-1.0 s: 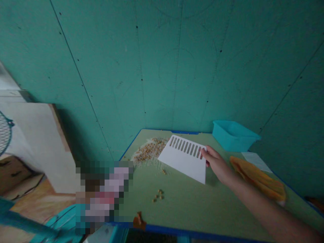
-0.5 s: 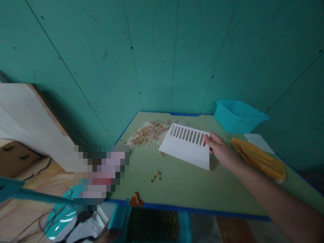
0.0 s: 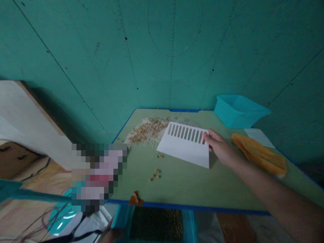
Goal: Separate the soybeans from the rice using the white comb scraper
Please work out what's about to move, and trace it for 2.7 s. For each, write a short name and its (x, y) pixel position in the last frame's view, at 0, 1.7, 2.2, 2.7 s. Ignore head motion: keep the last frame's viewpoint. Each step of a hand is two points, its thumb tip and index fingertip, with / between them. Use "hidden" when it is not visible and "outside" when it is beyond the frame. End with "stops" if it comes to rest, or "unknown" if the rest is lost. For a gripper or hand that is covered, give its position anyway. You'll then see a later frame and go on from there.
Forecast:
white comb scraper: (185, 143) (176, 150) (174, 157) (173, 159)
teal tub containing beans: (156, 225) hidden (159, 228) (162, 230)
small cluster of soybeans: (156, 174) (156, 174) (157, 179) (155, 181)
right hand: (201, 133)/(204, 141) (190, 138)/(193, 145) (189, 142)/(192, 148) (187, 147)/(191, 151)

